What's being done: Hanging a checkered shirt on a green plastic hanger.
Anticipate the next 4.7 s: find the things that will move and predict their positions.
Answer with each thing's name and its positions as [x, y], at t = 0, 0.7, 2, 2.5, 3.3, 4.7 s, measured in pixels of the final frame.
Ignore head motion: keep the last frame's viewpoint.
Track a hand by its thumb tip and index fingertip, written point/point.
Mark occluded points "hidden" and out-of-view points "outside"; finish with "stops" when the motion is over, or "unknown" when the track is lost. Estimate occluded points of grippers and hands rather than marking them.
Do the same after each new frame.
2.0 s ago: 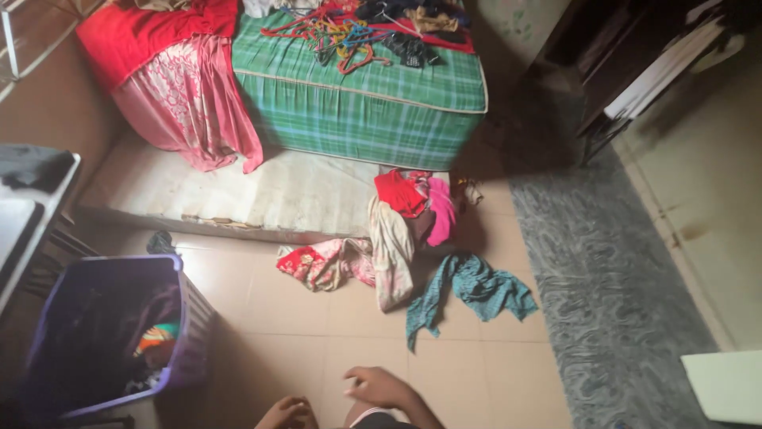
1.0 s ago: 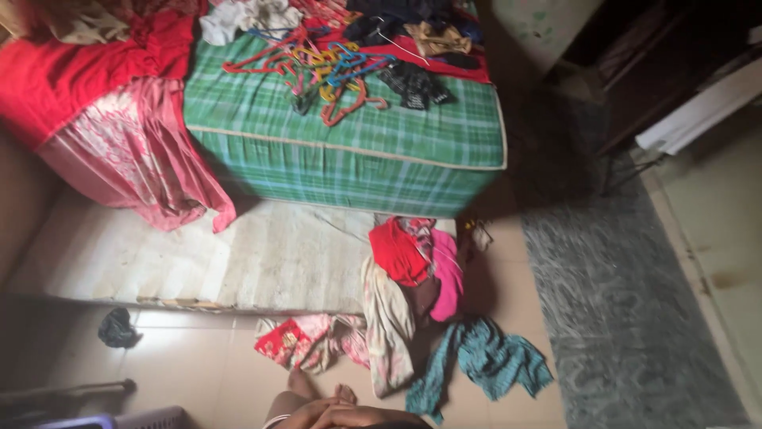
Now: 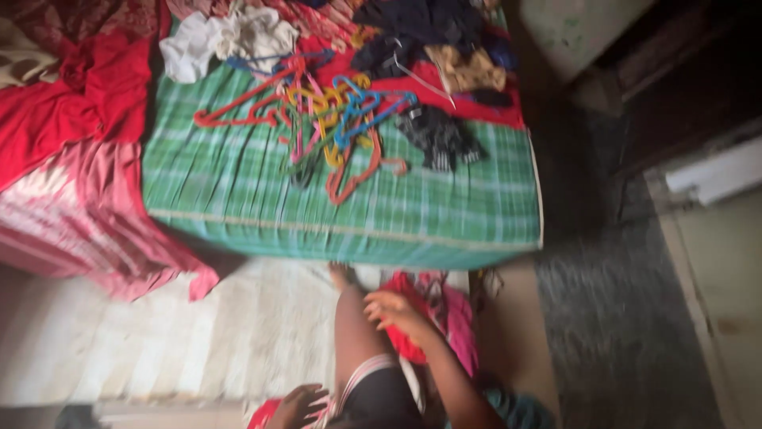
black checkered shirt: [438, 137] [433, 144] [176, 336] [160, 232] [316, 198] [248, 176]
left hand: [311, 382]/[323, 379] [295, 245]/[296, 244] outside outside/[83, 426] [277, 217]/[242, 200] [264, 203]/[268, 218]
right hand: [374, 310]/[364, 301] [415, 172]/[419, 181] [231, 96]/[191, 99] [173, 23]/[137, 19] [298, 178]/[290, 187] [336, 144]/[322, 133]

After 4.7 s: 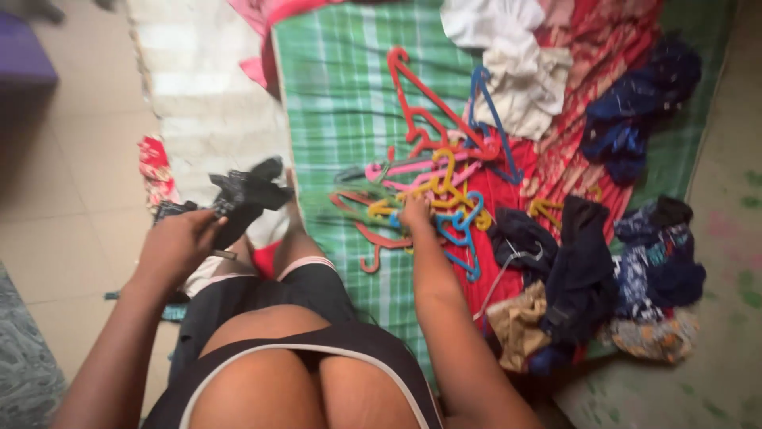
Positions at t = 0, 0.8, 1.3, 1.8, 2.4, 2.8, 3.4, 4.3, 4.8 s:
black checkered shirt: [240, 200] [114, 271] [117, 283] [137, 346] [212, 316] [41, 334] [71, 315] [1, 289] outside
green plastic hanger: [399, 203] [374, 217] [420, 222] [491, 334] [290, 318] [160, 365] [254, 195] [215, 260] [241, 242]
left hand: [220, 219]/[212, 221] [43, 266]/[90, 248] [67, 251]/[112, 241] [151, 337]/[178, 314] [133, 289]/[130, 271] outside outside [102, 397]/[123, 359] outside
right hand: [395, 213]/[409, 194] [384, 232]/[386, 227] [439, 236]/[445, 230] [419, 286]/[429, 263] [298, 308]/[293, 305] [234, 334]/[226, 335] [305, 222]/[306, 218] [219, 235]/[226, 234] [265, 226]/[265, 229]

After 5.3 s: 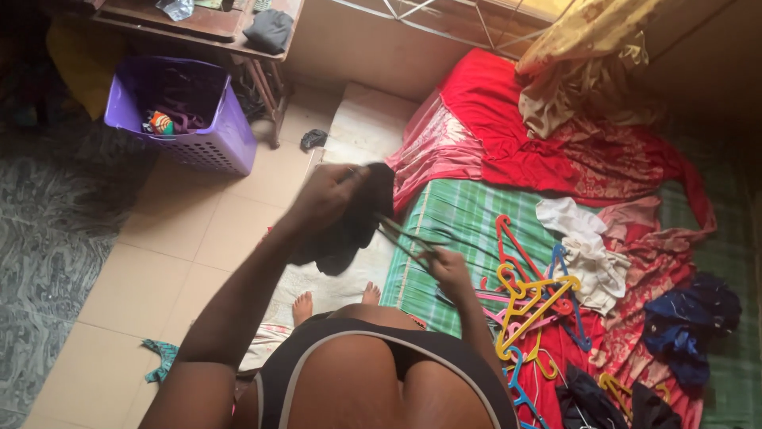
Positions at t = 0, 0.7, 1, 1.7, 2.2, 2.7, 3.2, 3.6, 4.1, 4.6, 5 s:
black checkered shirt: [355, 220] [410, 240] [385, 242] [352, 195] [377, 239] [368, 233] [354, 222] [336, 209] [352, 219] stops
green plastic hanger: [407, 241] [424, 251] [432, 256] [440, 247] [443, 237] [435, 239] [429, 240] [432, 232] [429, 232] [427, 229] [421, 228]
left hand: [368, 172]/[372, 179] [417, 229]/[419, 231] [391, 180]/[405, 178] [423, 235]/[428, 222] [411, 243]/[408, 214] [372, 204]/[362, 202] [334, 190]/[336, 184] [295, 146]/[304, 151] [349, 188]/[349, 173] [382, 207]/[383, 197] [376, 199]/[373, 170]
right hand: [428, 257]/[417, 257] [409, 251]/[410, 256] [431, 256]/[422, 260] [437, 246]/[425, 252] [438, 242]/[432, 255] [442, 244]/[435, 254] [442, 243]/[430, 246] [449, 241]/[434, 244] [450, 242]/[439, 247] [449, 244]/[438, 246] [440, 244]/[431, 246]

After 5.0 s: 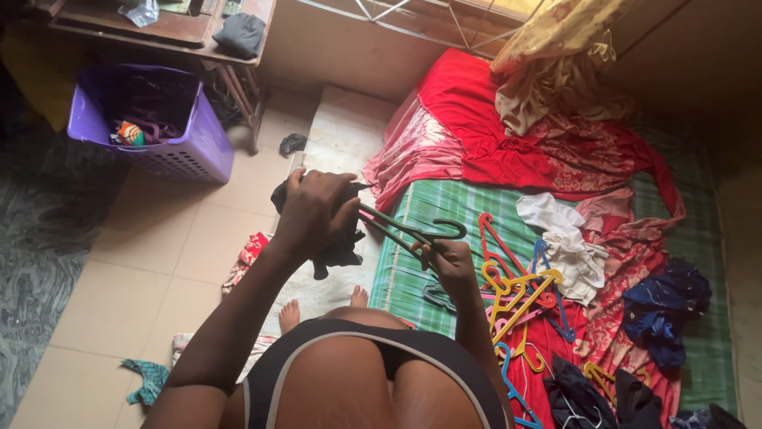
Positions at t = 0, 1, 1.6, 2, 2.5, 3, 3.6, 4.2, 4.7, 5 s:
black checkered shirt: [333, 232] [319, 252] [347, 237] [364, 213] [369, 198] [358, 217] [370, 224] [380, 232] [371, 238] [364, 238]
green plastic hanger: [402, 231] [419, 200] [368, 208] [369, 204] [346, 169] [354, 186] [354, 192] [332, 197] [368, 202] [384, 209]
left hand: [355, 205]/[351, 176] [348, 215]/[348, 211] [310, 220]/[313, 212] [326, 215]/[324, 212] [317, 185]/[307, 188] [321, 205]/[320, 202] [318, 207]/[313, 210] [298, 210]/[298, 207] [317, 213]/[312, 209] [347, 221]/[343, 216]
right hand: [422, 246]/[413, 248] [498, 232]/[490, 221] [437, 189]/[427, 181] [463, 174]/[454, 167] [404, 221]/[413, 207] [442, 203]/[451, 190] [457, 216]/[464, 212] [490, 211]/[489, 208] [446, 242]/[447, 226] [425, 235]/[432, 220]

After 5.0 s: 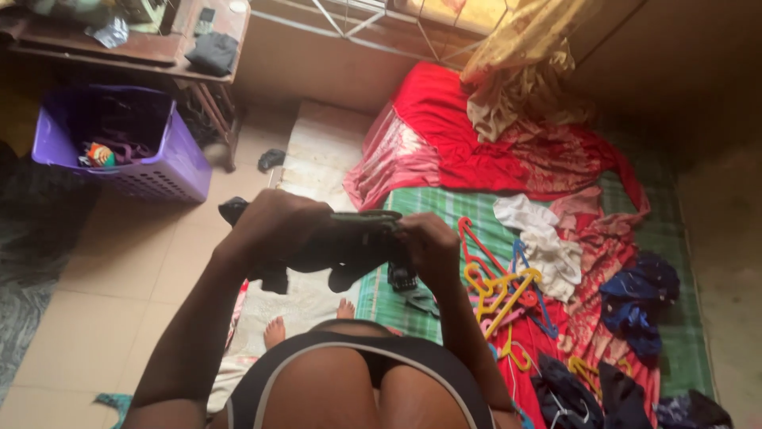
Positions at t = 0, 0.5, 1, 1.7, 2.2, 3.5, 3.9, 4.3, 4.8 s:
black checkered shirt: [339, 247] [351, 251] [357, 261] [347, 274] [335, 259] [362, 249] [367, 249] [382, 256] [357, 253]
green plastic hanger: [357, 217] [364, 222] [377, 250] [371, 250] [376, 253] [384, 220] [379, 233] [365, 239] [382, 228]
left hand: [321, 231]/[316, 226] [331, 244]/[328, 235] [342, 262]/[344, 248] [329, 240]/[336, 223] [297, 204]/[299, 201] [329, 282]/[335, 234] [327, 271]/[343, 236] [330, 271]/[335, 248] [322, 245]/[333, 230]
right hand: [400, 241]/[405, 226] [406, 234]/[419, 224] [415, 233]/[424, 237] [402, 257]/[403, 251] [404, 255]/[404, 250] [420, 233]/[433, 221] [416, 233]/[426, 222] [434, 225]/[429, 222] [430, 227]/[443, 209]

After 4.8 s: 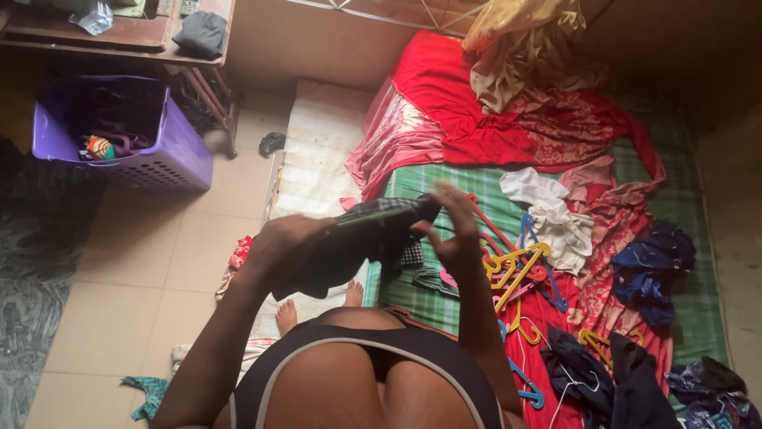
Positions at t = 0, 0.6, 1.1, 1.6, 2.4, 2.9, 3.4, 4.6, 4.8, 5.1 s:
black checkered shirt: [357, 241] [359, 236] [370, 231] [349, 240] [350, 240] [360, 241] [340, 250] [313, 170] [315, 195] [265, 220]
green plastic hanger: [381, 213] [392, 217] [409, 223] [397, 228] [422, 224] [401, 227] [376, 245] [376, 146] [333, 160] [307, 176]
left hand: [320, 234]/[331, 219] [301, 206]/[298, 199] [323, 201]/[321, 195] [292, 195]/[289, 188] [298, 219]/[297, 215] [328, 239]/[327, 218] [286, 207]/[276, 204] [287, 250]/[282, 235] [244, 210]/[183, 187] [159, 196]/[158, 183]
right hand: [431, 211]/[444, 192] [406, 227]/[414, 224] [413, 230]/[420, 229] [416, 236]/[423, 231] [417, 231]/[425, 227] [398, 231]/[409, 229] [389, 251]/[399, 244] [394, 154]/[397, 145] [357, 162]/[359, 150] [336, 165]/[335, 159]

